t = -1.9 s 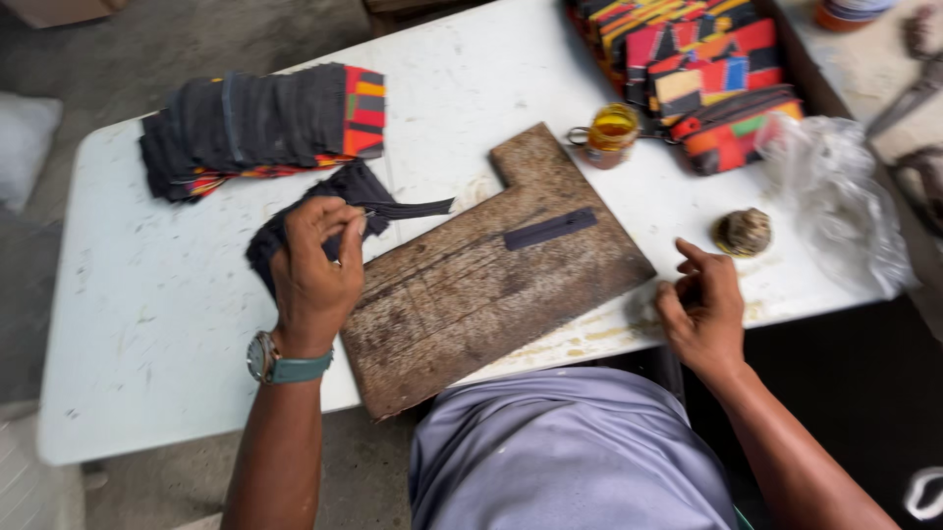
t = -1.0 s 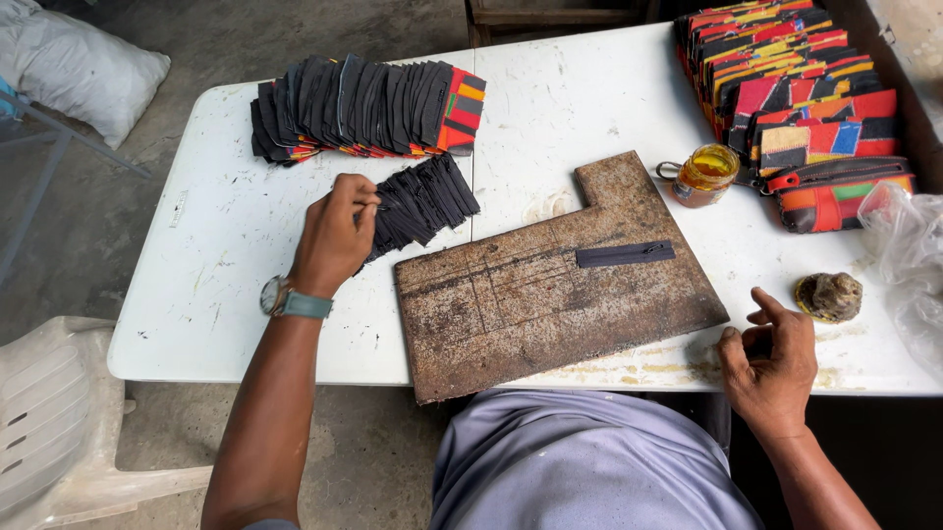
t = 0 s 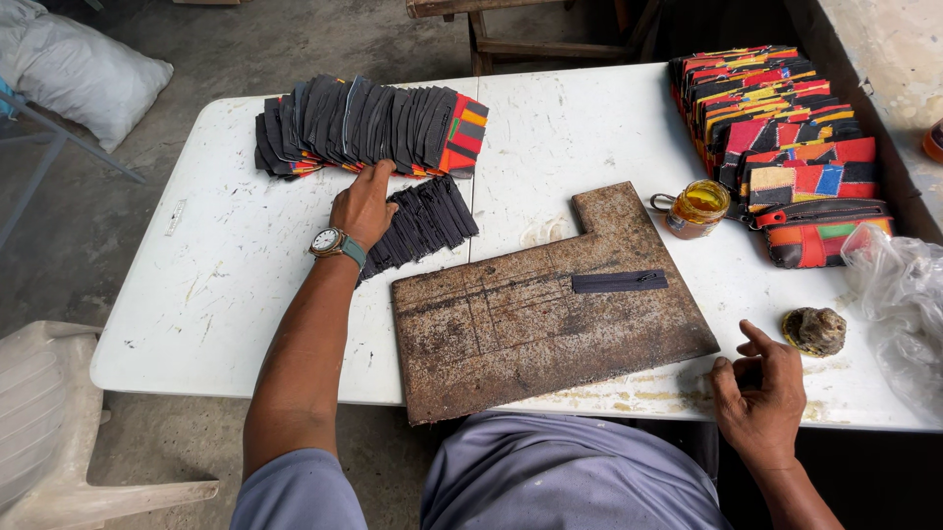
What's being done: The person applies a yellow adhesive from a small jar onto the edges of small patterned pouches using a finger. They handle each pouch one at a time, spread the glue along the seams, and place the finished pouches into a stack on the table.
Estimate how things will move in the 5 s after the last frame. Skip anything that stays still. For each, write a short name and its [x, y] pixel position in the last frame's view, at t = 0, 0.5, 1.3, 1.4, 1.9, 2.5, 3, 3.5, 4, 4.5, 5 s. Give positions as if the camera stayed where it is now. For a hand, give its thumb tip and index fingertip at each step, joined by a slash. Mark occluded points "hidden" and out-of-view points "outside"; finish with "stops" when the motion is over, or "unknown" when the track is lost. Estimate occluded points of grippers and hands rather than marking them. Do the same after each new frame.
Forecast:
black zipper strip: [619, 281] [619, 281] [624, 283] [617, 291] [610, 313] [691, 341] [694, 339] [697, 343] [694, 341] [682, 349] [678, 350]
left hand: [394, 207]/[389, 170] [516, 235]/[514, 219] [604, 291]/[607, 294] [603, 293]/[612, 299] [586, 333]/[599, 325] [681, 343]/[680, 337] [684, 343]/[682, 337] [687, 351]/[670, 338] [666, 356]/[675, 343] [660, 360]/[675, 350] [651, 358]/[675, 350]
right hand: [721, 361]/[746, 325] [740, 278]/[759, 229] [687, 238]/[701, 206] [685, 240]/[700, 206] [722, 245]/[725, 211] [775, 380]/[755, 335] [743, 382]/[730, 339] [746, 380]/[764, 333] [743, 367]/[764, 303] [707, 240]/[704, 204] [719, 243]/[715, 200]

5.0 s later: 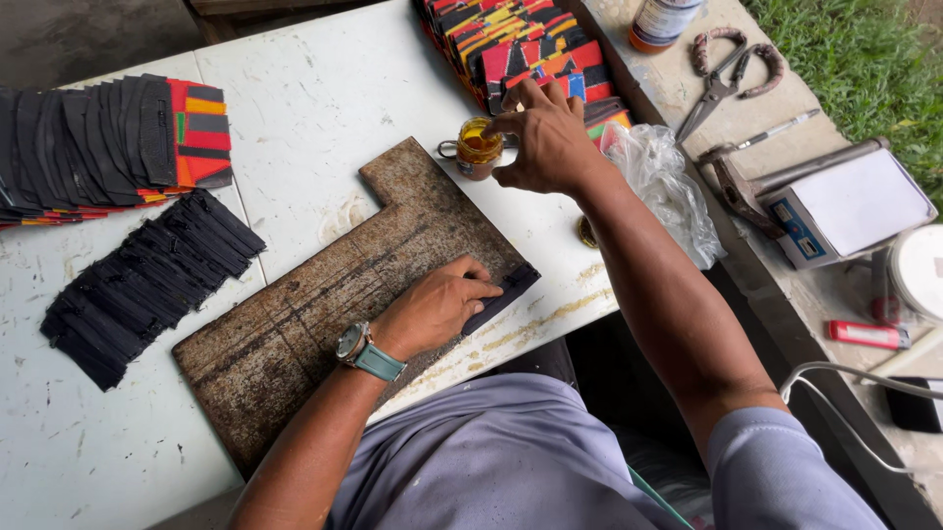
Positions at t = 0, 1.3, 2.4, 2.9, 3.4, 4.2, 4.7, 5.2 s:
black zipper strip: [500, 297] [502, 294] [498, 299] [507, 295] [514, 289] [516, 282] [505, 293] [502, 290]
left hand: [482, 311]/[499, 295] [481, 308]/[499, 290] [474, 314]/[485, 298] [513, 282]/[522, 272] [516, 279]/[511, 272] [486, 303]/[461, 285] [480, 309]/[459, 293] [478, 309]/[460, 294]
right hand: [503, 180]/[487, 138] [544, 376]/[535, 280] [517, 378]/[489, 317] [544, 352]/[538, 288] [558, 316]/[597, 235] [553, 265]/[574, 206] [525, 178]/[517, 138] [487, 168]/[487, 137]

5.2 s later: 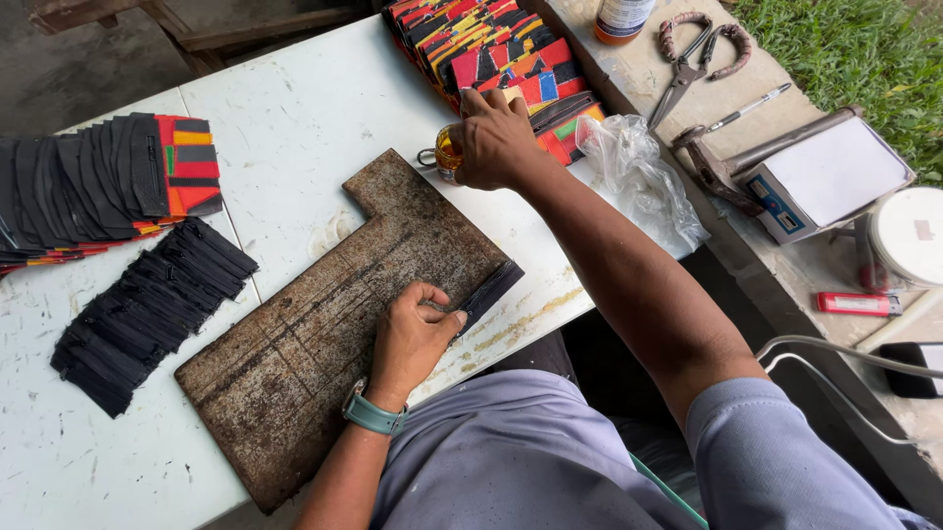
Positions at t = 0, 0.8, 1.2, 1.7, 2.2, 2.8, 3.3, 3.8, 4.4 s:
right hand: [462, 178]/[460, 148] [548, 303]/[515, 263] [551, 305]/[526, 274] [519, 342]/[506, 284] [508, 216]/[502, 164] [470, 187]/[460, 155] [526, 264]/[497, 186] [532, 384]/[503, 295] [504, 400]/[489, 306]

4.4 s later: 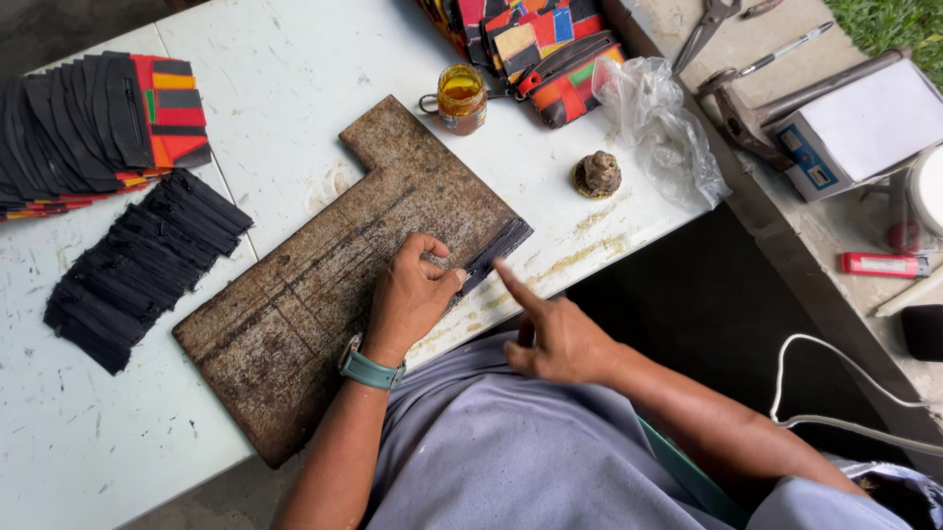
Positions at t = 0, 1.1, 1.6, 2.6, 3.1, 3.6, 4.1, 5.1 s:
black zipper strip: [491, 255] [489, 260] [454, 248] outside [69, 332] [70, 339] [58, 349] outside
left hand: [461, 273]/[438, 253] [459, 275]/[436, 253] [434, 271]/[418, 253] outside [18, 333]/outside [27, 301]/outside outside outside
right hand: [509, 360]/[493, 264] [561, 284]/[544, 218] [547, 252]/[547, 207] [532, 256]/[551, 201] [521, 256]/[539, 199] [524, 258]/[537, 204] [521, 258]/[533, 204] [530, 253]/[546, 204]

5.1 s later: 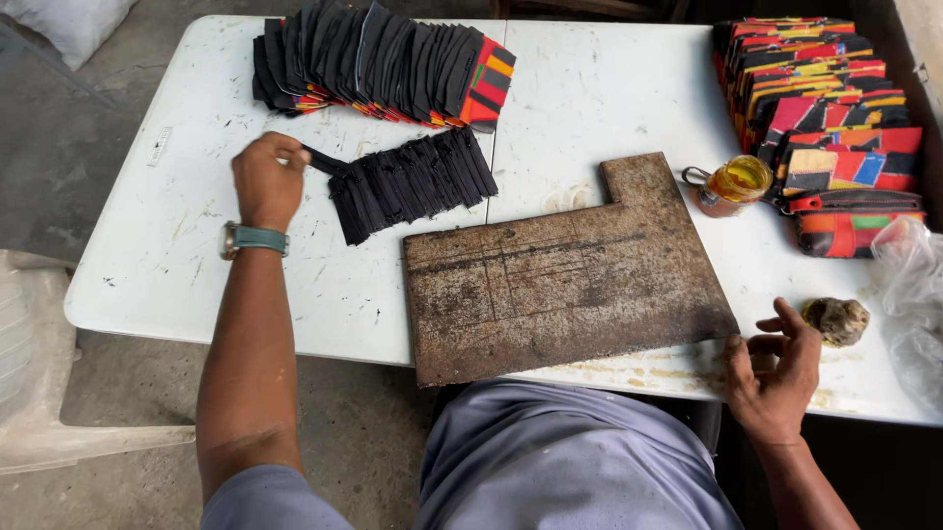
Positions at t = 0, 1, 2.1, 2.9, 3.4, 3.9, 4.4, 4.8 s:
black zipper strip: [327, 163] [345, 205] [299, 124] [361, 207] [363, 212] [371, 237] [360, 200] hidden
left hand: [302, 152]/[298, 146] [335, 179]/[341, 165] [282, 116]/[271, 92] [329, 177]/[317, 155] [338, 194]/[320, 165] [336, 202]/[325, 184] [339, 164]/[343, 159] [345, 186]/[338, 140]
right hand: [736, 337]/[782, 303] [414, 309]/[380, 248] [376, 278]/[353, 209] [488, 226]/[489, 153] [381, 259]/[378, 138] [391, 288]/[419, 213] [490, 303]/[497, 217] [541, 320]/[549, 230]

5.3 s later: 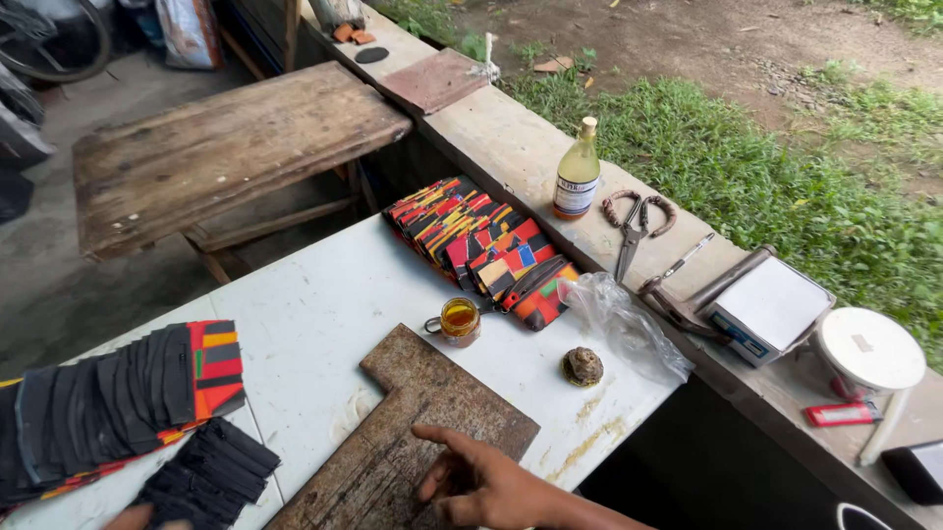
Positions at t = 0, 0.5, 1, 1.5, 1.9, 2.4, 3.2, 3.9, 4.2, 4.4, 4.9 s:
bunch of colorful patchwork pouch panels: [501, 256] [501, 256] [501, 256] [501, 256] [484, 250] [474, 263] [479, 266] [477, 249] [445, 225] [388, 336] [398, 461]
red patchwork zippered pouch with strap: [542, 293] [542, 293] [542, 293] [517, 329] [534, 316] stops
left hand: [305, 479]/[279, 439] [421, 411]/[407, 384] [411, 499]/[395, 455] [400, 485]/[391, 454] [412, 495]/[401, 467] [416, 503]/[405, 471] [415, 507]/[406, 472] [410, 505]/[399, 471] [383, 460]/[336, 417] [391, 445]/[298, 372] [384, 515]/[351, 472]
right hand: [449, 510]/[416, 434] [509, 381]/[506, 346] [514, 318]/[505, 261] [502, 314]/[490, 246] [503, 273]/[474, 200] [488, 258]/[478, 200] [489, 285]/[433, 219] [481, 262]/[440, 191] [461, 246]/[429, 150] [414, 360]/[353, 250] [449, 507]/[406, 366]

